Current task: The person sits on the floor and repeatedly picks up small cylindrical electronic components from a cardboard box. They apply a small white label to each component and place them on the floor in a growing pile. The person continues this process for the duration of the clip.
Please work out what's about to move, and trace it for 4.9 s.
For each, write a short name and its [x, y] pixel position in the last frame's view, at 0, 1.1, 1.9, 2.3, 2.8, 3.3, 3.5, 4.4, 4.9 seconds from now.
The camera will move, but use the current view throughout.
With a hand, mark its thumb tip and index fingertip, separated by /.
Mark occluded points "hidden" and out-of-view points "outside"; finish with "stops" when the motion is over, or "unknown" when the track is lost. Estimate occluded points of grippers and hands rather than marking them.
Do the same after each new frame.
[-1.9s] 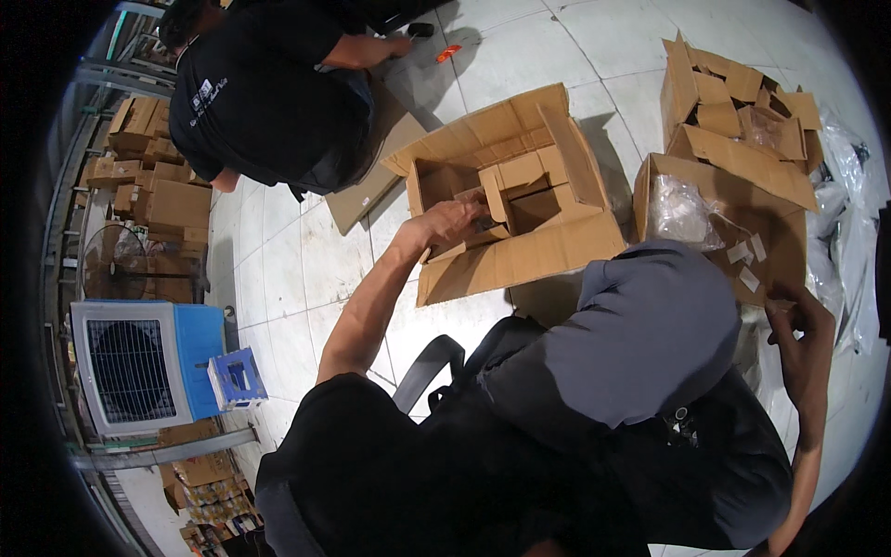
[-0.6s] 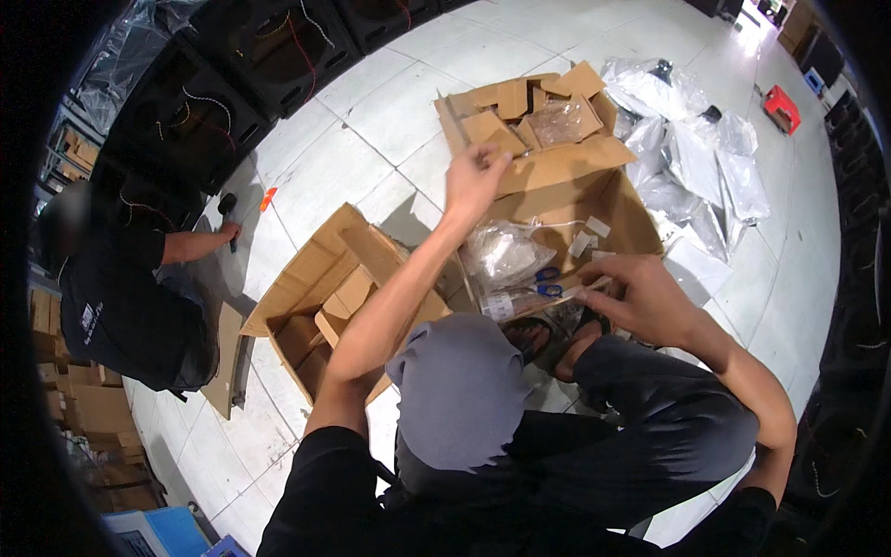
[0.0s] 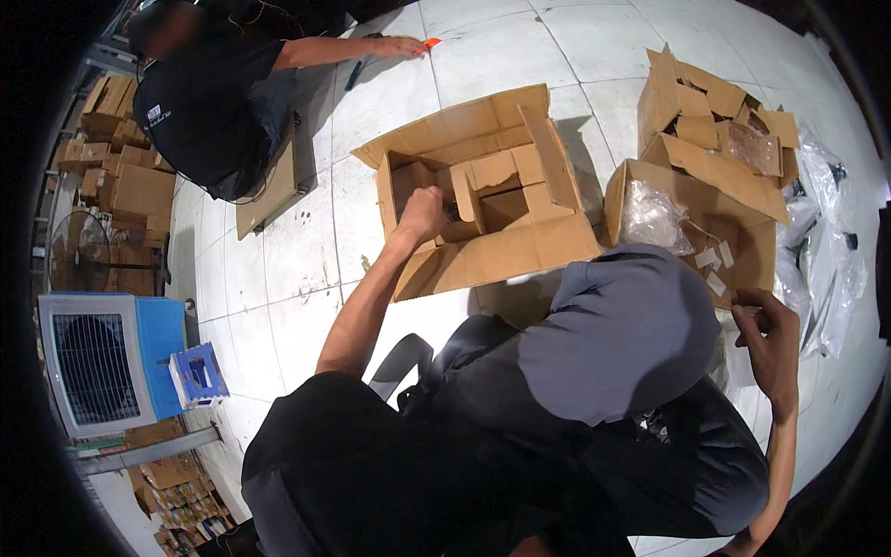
black and silver cylindrical speaker driver: [451, 212] [518, 170] [747, 275] [759, 283] [777, 283] [776, 285] [777, 284] [795, 299] [712, 242]
small brown cardboard box: [457, 209] [457, 209] [464, 203] [493, 99] [838, 178] [786, 188] [787, 187] [787, 160] [786, 144]
left hand: [443, 210]/[438, 205] [497, 177]/[488, 157] [468, 197]/[442, 180] [473, 108]/[469, 98] [813, 206]/[832, 194] [756, 200]/[772, 199] [766, 199]/[776, 194] [808, 207]/[805, 167] [726, 209]/[729, 237]
right hand: [739, 311]/[741, 298] [732, 292]/[743, 243] [740, 274]/[734, 262] [751, 280]/[746, 269] [771, 279]/[763, 275] [770, 282]/[761, 279] [770, 283]/[761, 278] [795, 288]/[782, 284] [756, 248]/[761, 248]

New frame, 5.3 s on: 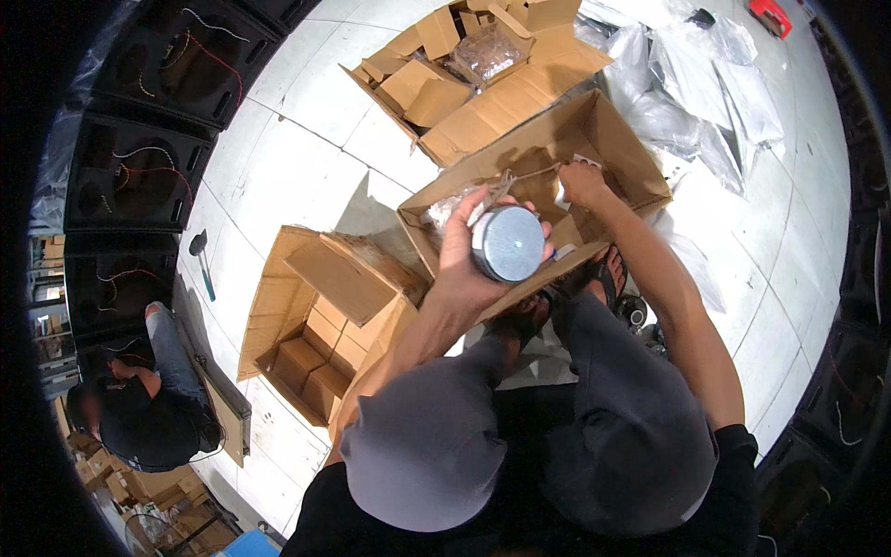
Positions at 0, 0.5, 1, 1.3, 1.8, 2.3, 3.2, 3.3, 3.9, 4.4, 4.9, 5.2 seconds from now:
black and silver cylindrical speaker driver: [507, 244] [539, 253] [543, 269] [549, 273] [556, 274] [519, 246] [524, 240] [525, 240] [510, 235] [515, 232] [425, 188] [699, 203]
white label backing sheet: [564, 191] [562, 173] [552, 202] [566, 206] [577, 202] [508, 177] [512, 176] [511, 175] [495, 174] [501, 170] [438, 167] [403, 166]
small white printed label: hidden hidden hidden hidden [594, 167] [544, 258] [523, 243] [526, 238] [506, 242] [512, 239] [442, 201] hidden
left hand: [484, 187]/[512, 198] [530, 193]/[556, 208] [546, 214]/[568, 222] [554, 220]/[573, 227] [559, 214]/[582, 227] [491, 195]/[541, 177] [487, 195]/[536, 180] [490, 196]/[536, 180] [479, 191]/[533, 174] [476, 187]/[519, 172] [426, 188]/[412, 154] [389, 173]/[402, 158]
right hand: [570, 197]/[572, 180] [597, 200]/[587, 180] [620, 234]/[592, 208] [577, 214]/[575, 190] [609, 174]/[605, 162] [581, 291]/[544, 271] [571, 311]/[537, 242] [570, 308]/[539, 235] [545, 345]/[503, 286] [569, 250]/[568, 170] [471, 279]/[485, 214] [678, 305]/[694, 205]

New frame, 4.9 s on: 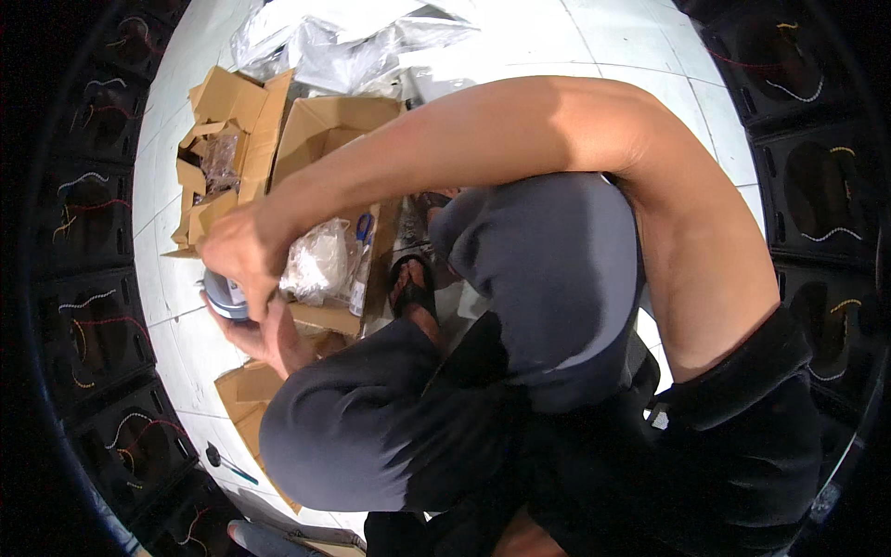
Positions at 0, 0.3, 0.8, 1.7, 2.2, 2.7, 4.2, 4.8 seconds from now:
black and silver cylindrical speaker driver: [227, 292] [301, 122] [614, 117] [580, 122] hidden hidden hidden hidden
small brown cardboard box: [332, 481] [332, 481] [332, 481] [332, 481] [332, 481] [332, 481] [342, 477] [319, 494]
white label backing sheet: [221, 275] [210, 294] [231, 269] [273, 233] [280, 248] [287, 222] [261, 288] [266, 280]
left hand: [230, 291]/[216, 279] [208, 304]/[205, 290] [223, 291]/[226, 278] [268, 243]/[278, 249] [270, 250]/[281, 252] [287, 226]/[300, 223] [335, 452]/[345, 484] [341, 452]/[322, 488]
right hand: [265, 318]/[247, 275] [333, 195]/[315, 122] [595, 123]/[612, 121] [575, 95]/[597, 85] [418, 96]/[420, 56] [372, 133]/[350, 113] [264, 287]/[264, 273] [271, 276]/[269, 265]

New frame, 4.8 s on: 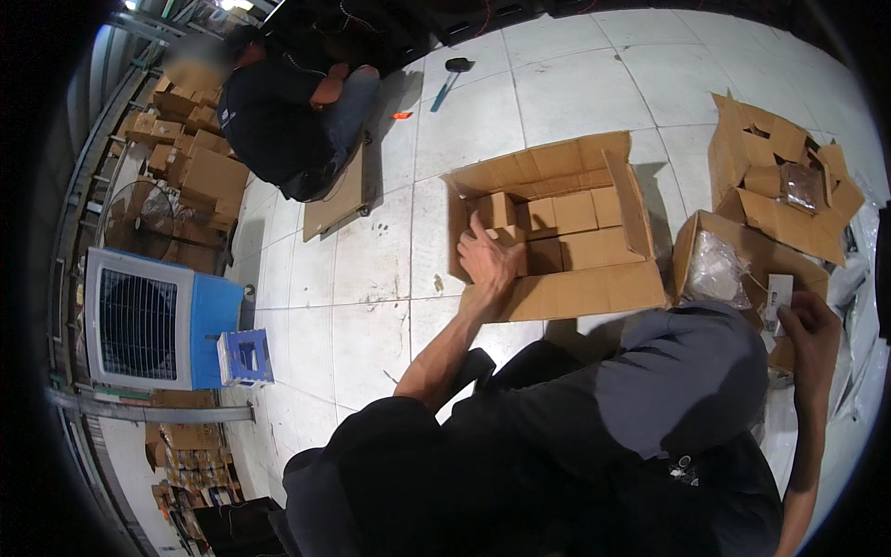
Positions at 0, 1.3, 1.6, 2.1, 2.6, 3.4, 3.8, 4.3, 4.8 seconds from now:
small brown cardboard box: [498, 228] [590, 226] [587, 229] [582, 235] [586, 224] [583, 233] [583, 231] [597, 229] [597, 229]
white label backing sheet: [778, 297] [793, 299] stops
left hand: [522, 249]/[476, 213] [578, 252]/[589, 199] [569, 252]/[582, 200] [614, 209]/[617, 194] [588, 245]/[578, 214] [578, 245]/[571, 249] [568, 240]/[574, 212] [572, 216]/[571, 204] [571, 227]/[564, 219]
right hand: [785, 311]/[787, 303] [797, 310]/[798, 302] [796, 309]/[797, 302] [799, 308]/[799, 301] stops

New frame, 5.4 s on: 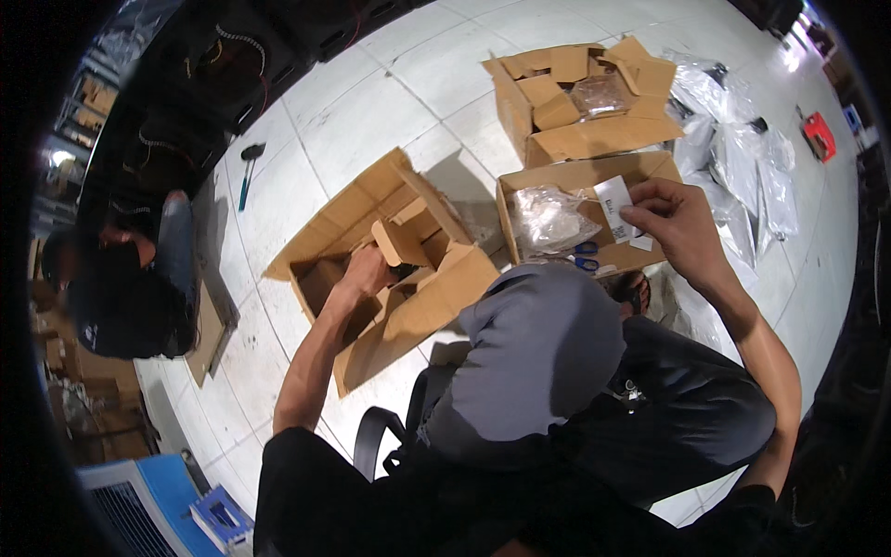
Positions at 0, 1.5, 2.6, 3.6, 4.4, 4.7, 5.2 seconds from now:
white label backing sheet: [617, 209] [622, 210] [658, 212] [629, 205] [624, 200] [608, 193] [646, 203]
left hand: [395, 272]/[402, 246] [586, 85]/[551, 50] [595, 555]/[649, 535] [497, 405]/[475, 350] [481, 412]/[469, 347] [484, 414]/[475, 349] [510, 417]/[503, 360]
right hand: [628, 213]/[629, 204] [632, 219]/[635, 214] [660, 218]/[658, 213] [634, 213]/[633, 210] [635, 212]/[636, 208] [631, 206]/[633, 198] [658, 206]/[654, 200]

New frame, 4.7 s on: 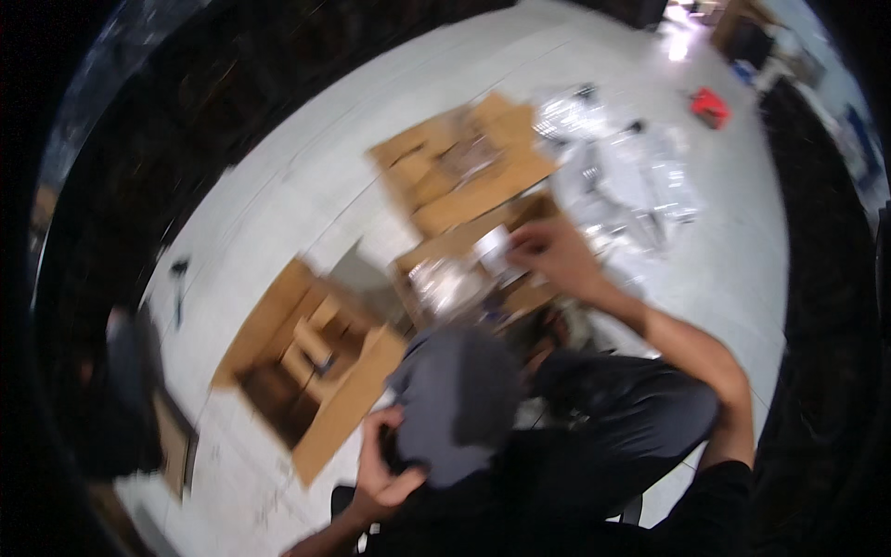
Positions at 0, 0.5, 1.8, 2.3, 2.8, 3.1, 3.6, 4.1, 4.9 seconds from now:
black and silver cylindrical speaker driver: [323, 365] [323, 365] [312, 352] [338, 324] [437, 323] [476, 305] [464, 305] stops
white label backing sheet: [494, 249] [530, 248] [530, 251] [509, 253] [486, 269] [493, 265] [483, 256] [479, 258] [475, 254]
small white printed label: hidden hidden hidden hidden hidden hidden [490, 262] [493, 227] [496, 180]
left hand: [427, 469]/[404, 415] [449, 466]/[427, 419] [312, 356]/[297, 347] [307, 338]/[332, 316] [416, 270]/[450, 280] [477, 261]/[489, 272] [462, 260]/[473, 270] [460, 264]/[472, 273] [453, 267]/[469, 275]
right hand: [516, 255]/[520, 247] [541, 248]/[538, 243] [538, 255]/[538, 249] [520, 257]/[522, 250] [500, 270]/[497, 264] [509, 264]/[507, 244] [507, 268]/[503, 250] [515, 275]/[499, 260] [500, 233]/[512, 201]

